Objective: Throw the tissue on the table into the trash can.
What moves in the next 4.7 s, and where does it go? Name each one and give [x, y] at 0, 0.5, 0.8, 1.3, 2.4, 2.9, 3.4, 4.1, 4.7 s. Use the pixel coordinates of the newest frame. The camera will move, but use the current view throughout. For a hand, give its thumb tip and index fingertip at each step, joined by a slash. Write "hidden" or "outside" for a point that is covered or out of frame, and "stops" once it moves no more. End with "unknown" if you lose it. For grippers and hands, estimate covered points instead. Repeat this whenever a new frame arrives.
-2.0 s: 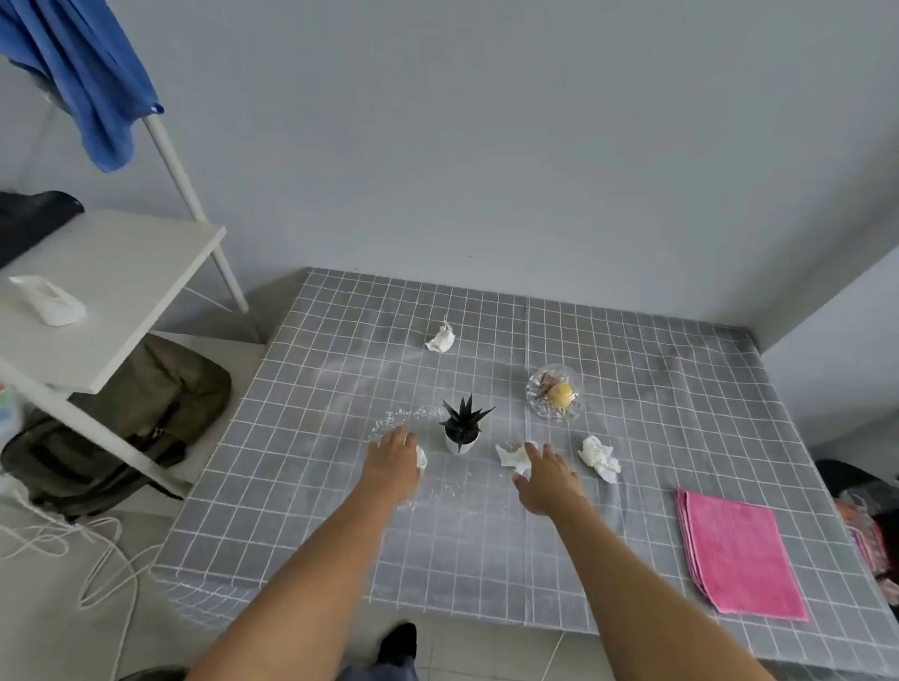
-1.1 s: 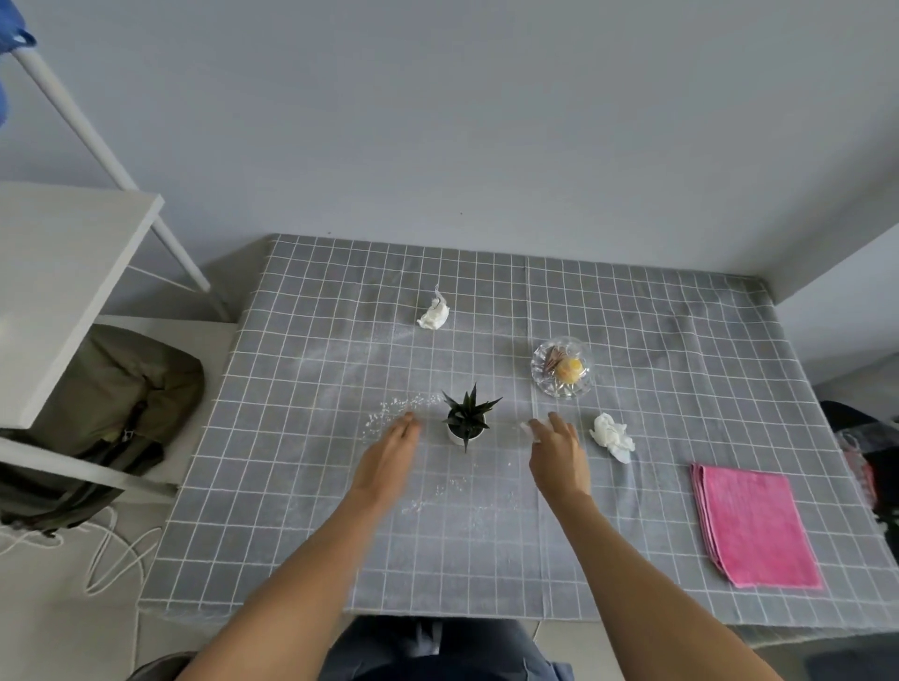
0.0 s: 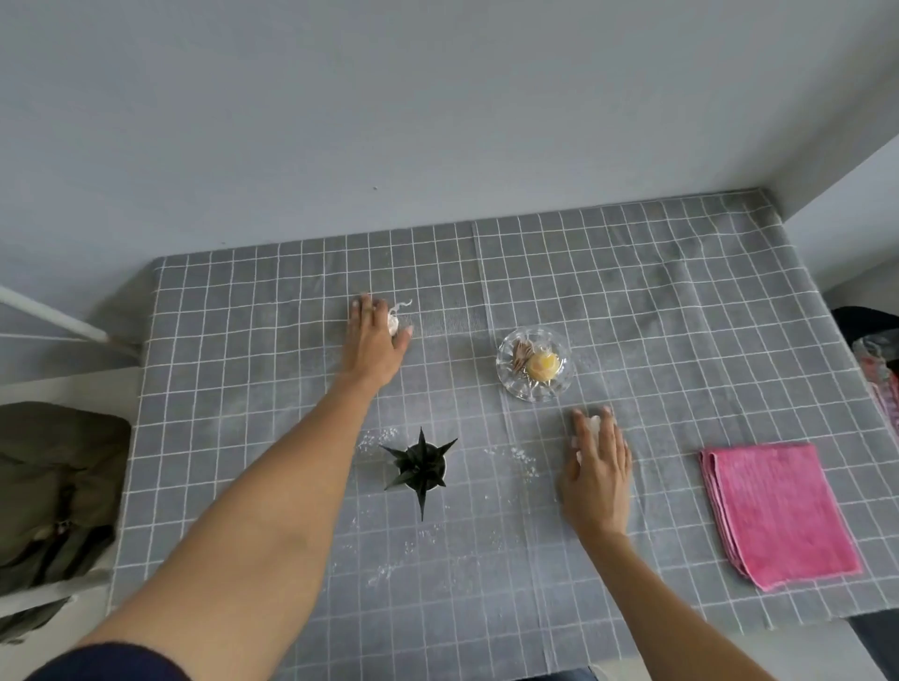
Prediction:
crumpled white tissue with a twisted tail: [393, 322] [377, 342] [358, 397] [330, 557] hidden outside outside outside outside
crumpled white tissue: [590, 430] [590, 423] [564, 443] hidden outside outside outside outside hidden
left hand: [402, 326]/[377, 300] [349, 364]/[361, 309] [322, 422]/[340, 355] [310, 569]/[295, 511] unknown
right hand: [578, 460]/[581, 415] [583, 464]/[574, 422] [565, 477]/[551, 430] [514, 542]/[481, 497] outside outside outside outside outside

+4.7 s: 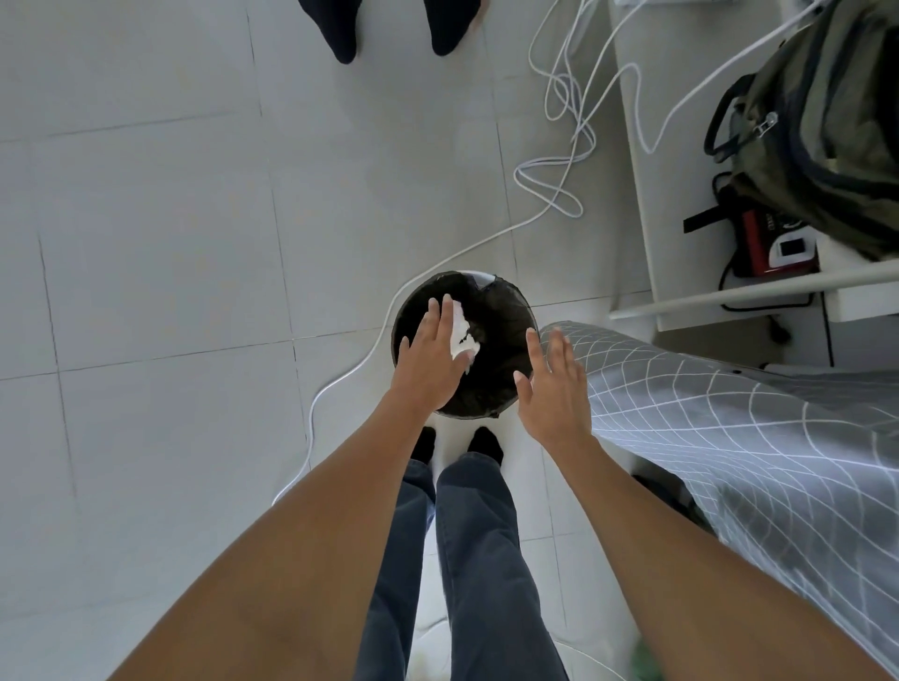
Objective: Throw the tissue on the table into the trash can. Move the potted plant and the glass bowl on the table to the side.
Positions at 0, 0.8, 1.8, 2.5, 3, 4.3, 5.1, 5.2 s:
crumpled white tissue with a twisted tail: [459, 326] [448, 447] hidden hidden hidden hidden hidden hidden
left hand: [467, 347]/[443, 293] [447, 298]/[435, 214] outside outside outside outside outside outside
right hand: [520, 368]/[536, 327] [575, 337]/[619, 261] outside outside outside outside outside outside

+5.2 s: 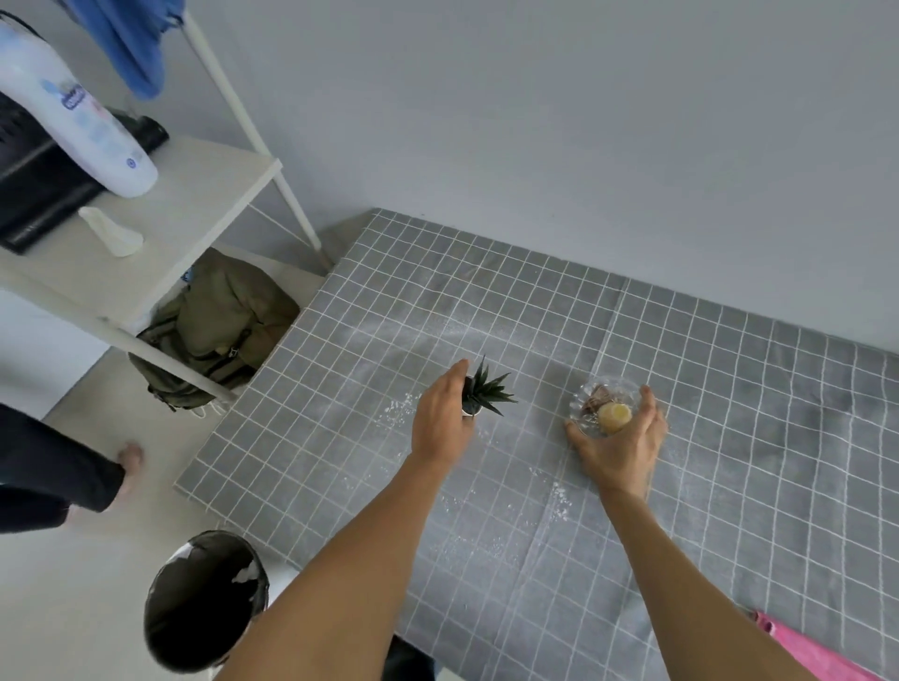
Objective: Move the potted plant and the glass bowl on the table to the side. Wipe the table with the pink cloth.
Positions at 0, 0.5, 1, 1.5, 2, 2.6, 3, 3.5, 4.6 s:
small plant in a white pot: [478, 395] [397, 338] [322, 307] [317, 334] [312, 340] [298, 356] stops
glass bowl with a yellow item: [605, 409] [512, 335] [392, 291] [359, 289] stops
left hand: [472, 413]/[461, 359] [398, 352]/[377, 303] [330, 322]/[307, 283] [328, 339]/[310, 321] [323, 341]/[314, 337] [321, 373]/[271, 349] [297, 418]/[248, 389] [362, 459]/[347, 415] outside/[695, 665]
right hand: [567, 425]/[640, 384] [476, 353]/[540, 302] [365, 316]/[407, 263] [334, 315]/[369, 262] [340, 317]/[364, 256] [374, 341]/[398, 281] [387, 386]/[413, 337] [476, 479]/[507, 437] outside

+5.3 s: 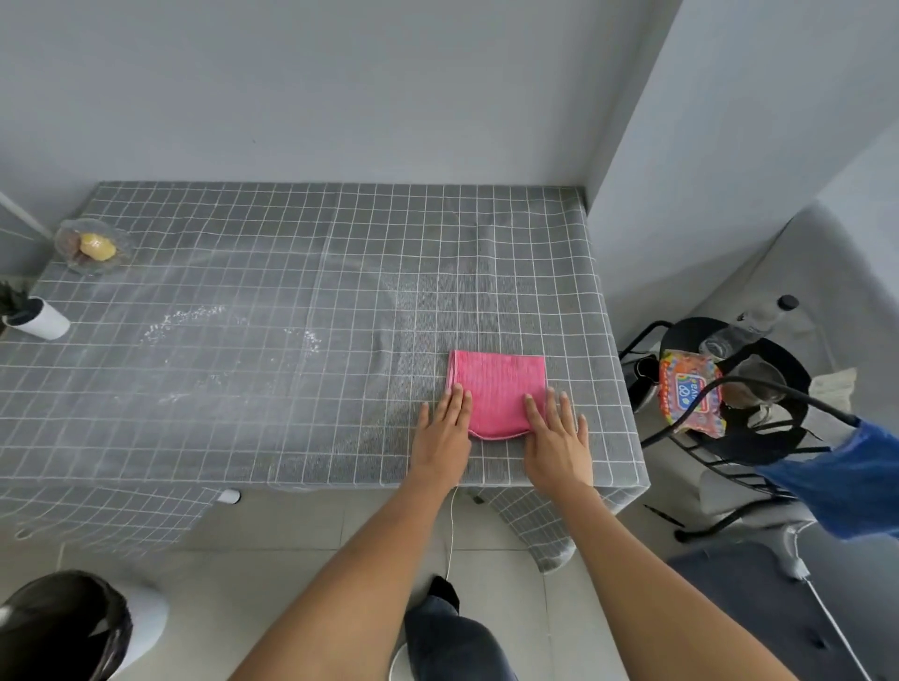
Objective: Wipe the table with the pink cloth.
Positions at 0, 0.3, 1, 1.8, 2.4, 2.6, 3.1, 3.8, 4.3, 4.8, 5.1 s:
folded pink cloth: [497, 393] [498, 393] [448, 354] [146, 399] [137, 296] [150, 288] [175, 342] [179, 347] [225, 347] [173, 344] [198, 341]
left hand: [461, 429]/[465, 384] [485, 435]/[465, 385] [401, 354]/[405, 306] [82, 406]/[73, 352] [79, 302]/[67, 255] [102, 308]/[91, 262] [134, 381]/[132, 333] [75, 352]/[88, 324] stops
right hand: [533, 430]/[532, 389] [532, 416]/[534, 383] [482, 349]/[483, 314] [159, 388]/[173, 346] [155, 280]/[157, 243] [175, 291]/[178, 257] [170, 376]/[202, 339] [118, 340]/[168, 305] [192, 338]/[215, 307] [135, 333]/[154, 301] [165, 331]/[182, 300]

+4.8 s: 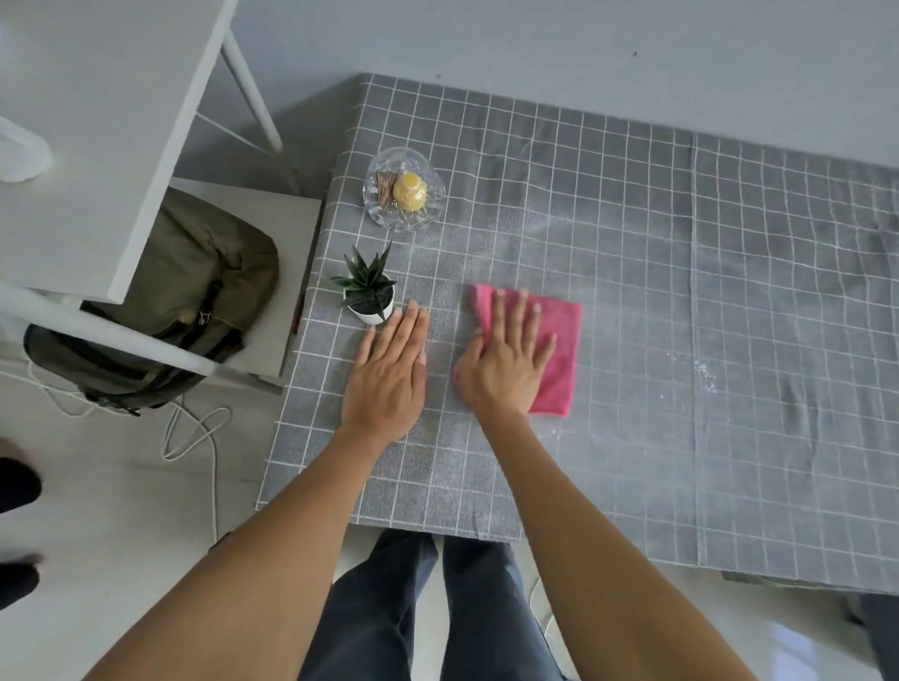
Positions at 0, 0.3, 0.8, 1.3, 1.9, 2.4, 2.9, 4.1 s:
folded pink cloth: [523, 351] [553, 350] [517, 350] [605, 353] [535, 375] [587, 427] [502, 427] [535, 438]
left hand: [418, 353]/[418, 311] [417, 352]/[417, 310] [416, 353]/[416, 310] [416, 353]/[416, 310] [417, 354]/[418, 311] [378, 401]/[378, 356] [365, 399]/[363, 355] [337, 412]/[336, 364]
right hand: [482, 332]/[507, 290] [520, 335]/[535, 292] [477, 334]/[501, 290] [573, 336]/[595, 297] [504, 375]/[504, 327] [543, 401]/[579, 366] [465, 421]/[482, 372] [489, 421]/[519, 376]

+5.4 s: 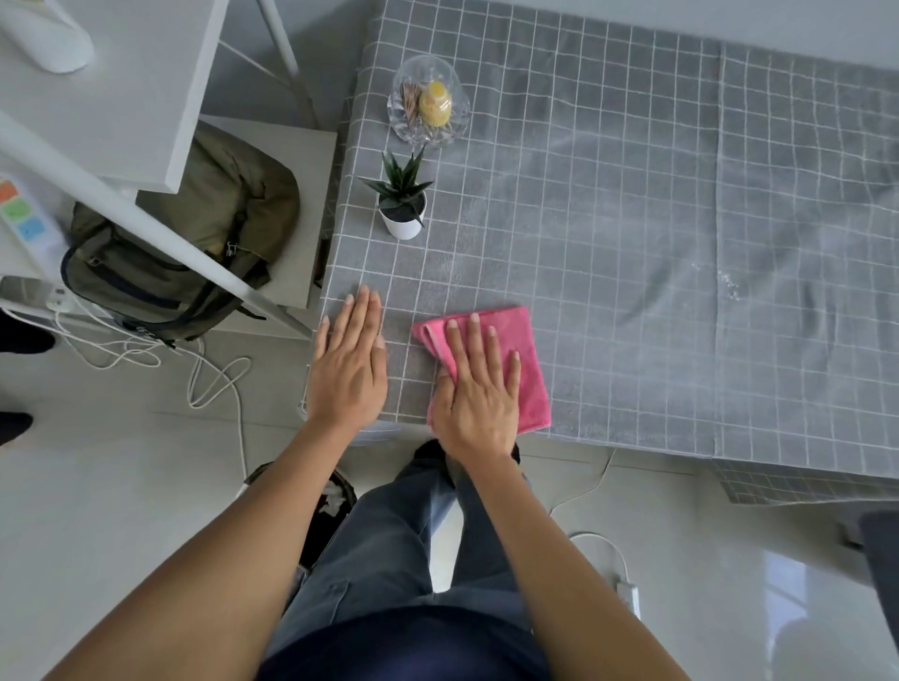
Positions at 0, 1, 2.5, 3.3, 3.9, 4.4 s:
folded pink cloth: [486, 369] [529, 326] [535, 250] [529, 208] [510, 207] [523, 196]
left hand: [375, 338]/[370, 296] [380, 306]/[368, 266] [380, 283]/[368, 242] [435, 290]/[414, 250] stops
right hand: [452, 373]/[460, 322] [493, 315]/[508, 271] [497, 244]/[504, 202] [493, 211]/[486, 170] [477, 213]/[467, 171] [488, 199]/[480, 161]

